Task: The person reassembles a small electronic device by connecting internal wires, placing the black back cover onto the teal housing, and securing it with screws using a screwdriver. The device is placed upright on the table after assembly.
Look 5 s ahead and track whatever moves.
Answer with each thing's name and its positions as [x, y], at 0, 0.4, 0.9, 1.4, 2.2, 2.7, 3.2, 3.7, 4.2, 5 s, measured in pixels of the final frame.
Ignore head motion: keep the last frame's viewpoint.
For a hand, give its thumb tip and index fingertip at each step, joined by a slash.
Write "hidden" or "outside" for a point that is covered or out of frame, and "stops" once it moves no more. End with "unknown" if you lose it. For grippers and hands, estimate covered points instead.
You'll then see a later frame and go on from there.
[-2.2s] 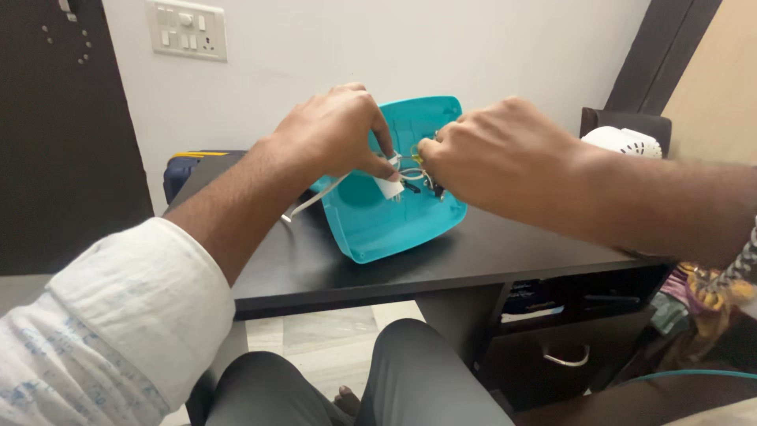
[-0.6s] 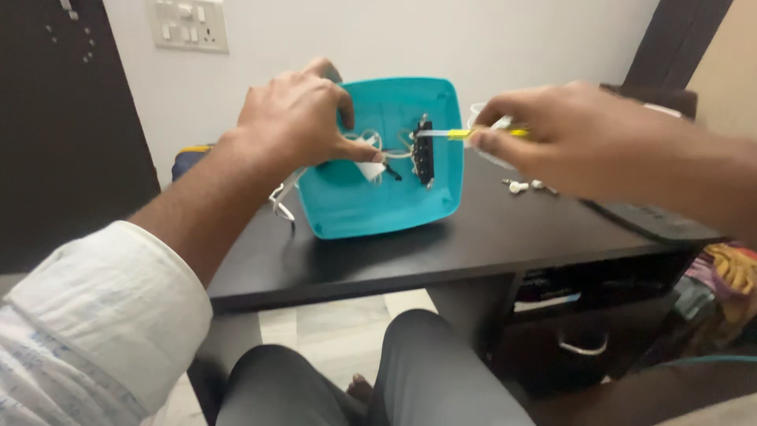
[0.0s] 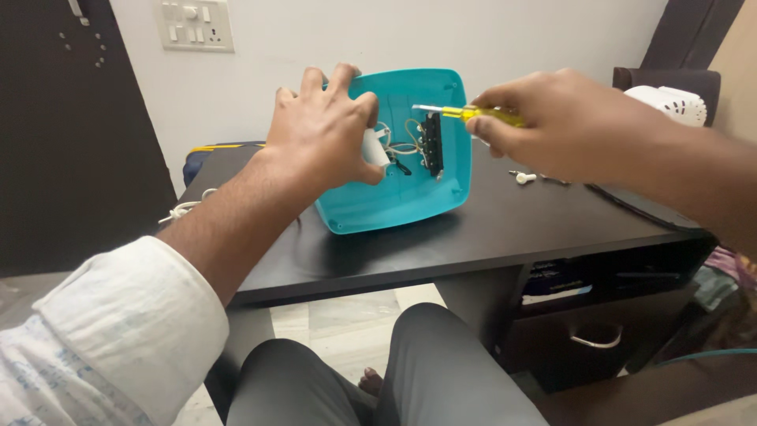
yellow screwdriver: [471, 114] [451, 134] [447, 142] [441, 137] [442, 135] [426, 132] [437, 130] [436, 140] [463, 147] [447, 134]
left hand: [369, 179]/[362, 125] [372, 191]/[372, 131] [365, 183]/[378, 129] [373, 189]/[389, 130] [381, 192]/[394, 134] [401, 155]/[388, 117] [362, 104]/[403, 104] [381, 112]/[405, 101] [394, 157]/[387, 117] [376, 155]/[386, 136]
right hand: [477, 126]/[484, 110] [449, 147]/[453, 131] [456, 156]/[450, 138] [442, 148]/[445, 128] [449, 158]/[444, 130] [440, 141]/[475, 148] [443, 118]/[455, 132] [455, 140]/[475, 158] [469, 162]/[466, 139] [446, 156]/[442, 130]

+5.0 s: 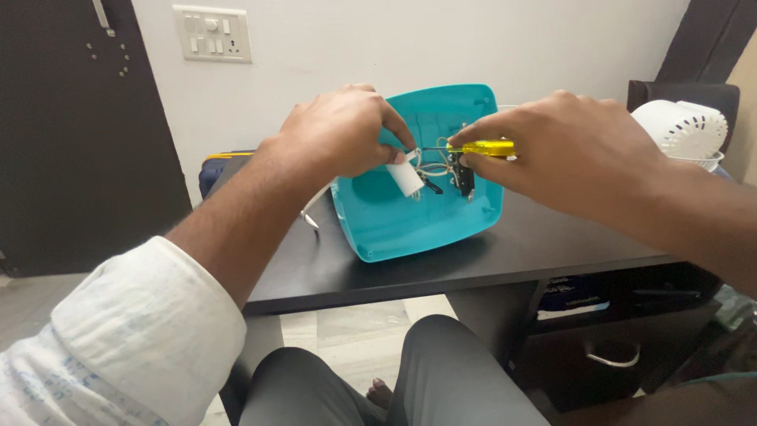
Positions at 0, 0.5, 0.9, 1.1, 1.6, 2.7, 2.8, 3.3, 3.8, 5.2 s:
teal plastic fan base: [418, 173] [423, 173] [423, 171] [425, 171] [428, 172] [436, 171] [437, 172] [435, 172] [437, 169] [428, 169]
yellow screwdriver: [472, 148] [469, 154] [469, 149] [470, 151] [470, 152] [478, 145] [469, 147] [467, 149] [464, 144] [450, 144]
left hand: [398, 168]/[407, 149] [397, 166]/[415, 148] [399, 166]/[414, 147] [400, 168]/[419, 146] [402, 166]/[420, 147] [390, 159]/[437, 143] [386, 156]/[438, 146] [383, 151]/[434, 146] [385, 157]/[436, 143] [369, 157]/[431, 144]
right hand: [470, 171]/[466, 144] [469, 176]/[459, 149] [470, 172]/[462, 145] [471, 176]/[465, 144] [474, 165]/[463, 146] [486, 148]/[491, 152] [473, 155]/[497, 155] [472, 155]/[490, 151] [477, 146]/[480, 141] [459, 144]/[465, 153]

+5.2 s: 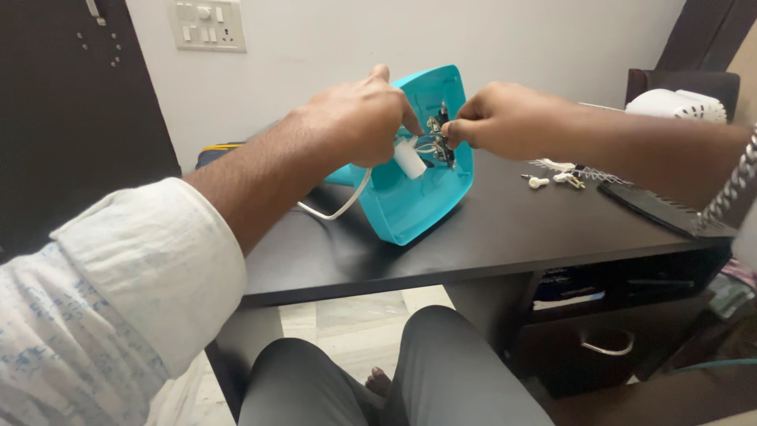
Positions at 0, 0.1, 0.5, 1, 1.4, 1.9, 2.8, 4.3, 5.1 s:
teal plastic fan base: [416, 156] [416, 156] [412, 157] [410, 163] [380, 154] [385, 149] [380, 151] [396, 157] [406, 149]
yellow screwdriver: [440, 134] [440, 133] [437, 133] [421, 140] [510, 157] [557, 195] hidden [549, 198] [549, 198]
white power cord: [332, 215] [332, 215] [332, 215] [332, 215] [332, 215] [332, 215] [258, 170] [254, 192] [272, 186]
left hand: [359, 146]/[421, 134] [357, 144]/[420, 134] [358, 148]/[417, 131] [348, 145]/[409, 137] [346, 142]/[372, 90] [338, 66]/[334, 60] [281, 185]/[260, 207] [278, 189]/[265, 197] [319, 170]/[318, 146]
right hand: [448, 133]/[456, 143] [451, 132]/[461, 133] [443, 137]/[467, 135] [422, 140]/[429, 151] [516, 169]/[528, 180] [543, 207]/[543, 200] [437, 163]/[437, 176] [446, 186]/[469, 155] [456, 182]/[483, 147]

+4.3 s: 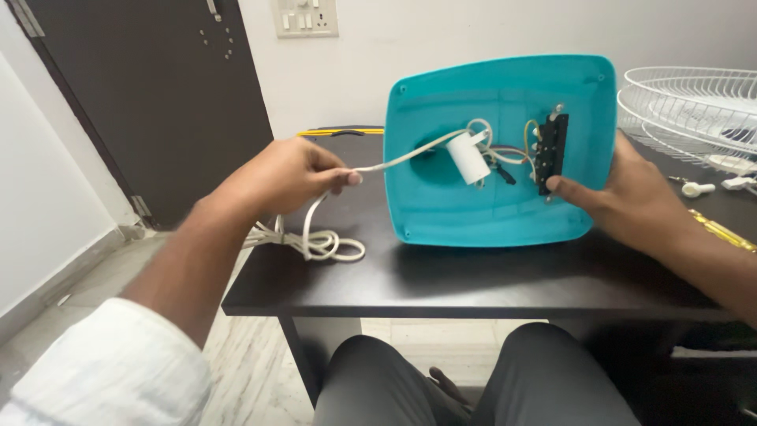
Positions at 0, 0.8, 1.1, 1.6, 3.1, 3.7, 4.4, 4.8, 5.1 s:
teal plastic fan base: [500, 153] [517, 145] [515, 142] [513, 145] [460, 137] stops
white power cord: [334, 186] [352, 181] [331, 164] [336, 175] [302, 166] stops
left hand: [358, 181]/[343, 187] [403, 163]/[402, 133] [364, 124]/[369, 134] [371, 166]/[360, 159] outside outside outside [644, 219]/[600, 187] [618, 212]/[607, 228]
right hand: [553, 184]/[587, 145] [567, 180]/[608, 136] [564, 176]/[606, 137] [559, 178]/[607, 145] outside outside outside outside outside

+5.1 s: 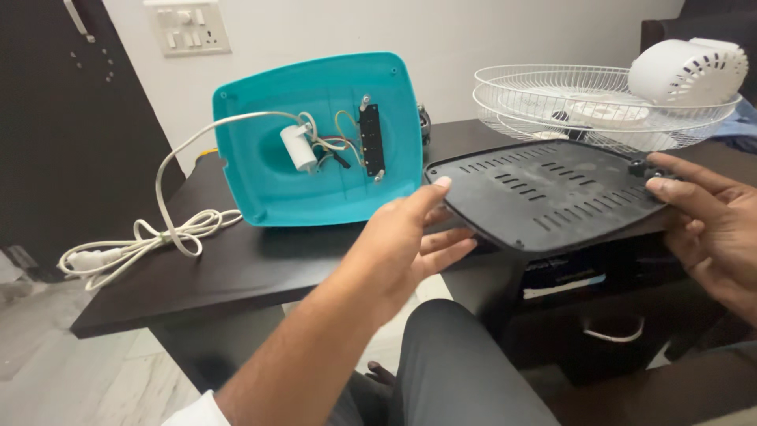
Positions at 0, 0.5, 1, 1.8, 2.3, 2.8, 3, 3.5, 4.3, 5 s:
black slotted cover plate: [549, 194] [541, 212] [530, 220] [507, 240] [448, 263] [396, 272] [417, 264] [530, 204] [509, 227] [500, 224]
black rubber foot with screw: hidden hidden hidden [594, 217] [556, 238] [561, 159] [576, 152] [574, 158] [569, 168] [569, 168]
black rubber foot with screw: hidden hidden hidden hidden [478, 241] [478, 241] [478, 241] [478, 241] [478, 241] [579, 212]
left hand: [442, 184]/[450, 200] [452, 195]/[461, 203] [460, 211]/[471, 221] [437, 238]/[453, 242] [358, 250]/[372, 254] [276, 268]/[298, 272] [299, 253]/[320, 257] [445, 202]/[458, 218] [411, 212]/[420, 226] [407, 206]/[416, 221]
right hand: [658, 184]/[651, 162] [660, 208]/[649, 187] [626, 204]/[639, 190] [604, 232]/[609, 215] [568, 255]/[569, 232] [574, 172]/[573, 163] [583, 163]/[580, 155] [587, 181]/[588, 171] [588, 154]/[587, 157] [566, 216]/[567, 202]

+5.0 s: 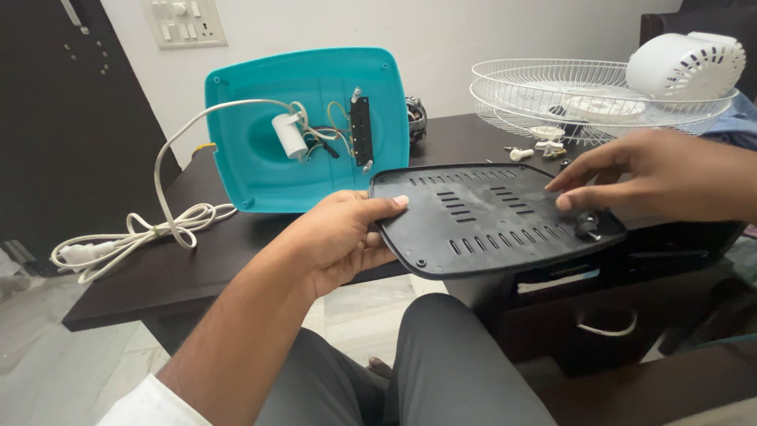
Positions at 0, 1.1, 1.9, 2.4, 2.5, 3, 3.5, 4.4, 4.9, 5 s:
black slotted cover plate: [493, 218] [495, 218] [505, 217] [511, 215] [504, 218] [512, 214] stops
black rubber foot with screw: [574, 207] [580, 186] [583, 163] [585, 162] [585, 162] [585, 162] [585, 162] [585, 162] [585, 162] hidden
black rubber foot with screw: [614, 219] [614, 219] [614, 219] [614, 219] [622, 215] [619, 141] [603, 160] [598, 163] hidden hidden
black rubber foot with screw: [588, 226] [588, 226] [588, 226] [588, 226] [588, 226] [588, 226] [588, 226] [592, 223] [559, 208] [553, 199]
right hand: [562, 211]/[564, 198] [588, 193]/[581, 185] [590, 162]/[583, 153] [647, 210]/[621, 193] [651, 220]/[637, 201] [636, 162]/[636, 153] [614, 162]/[612, 154] [650, 252]/[593, 223] [607, 211]/[592, 207] [603, 203]/[582, 198]

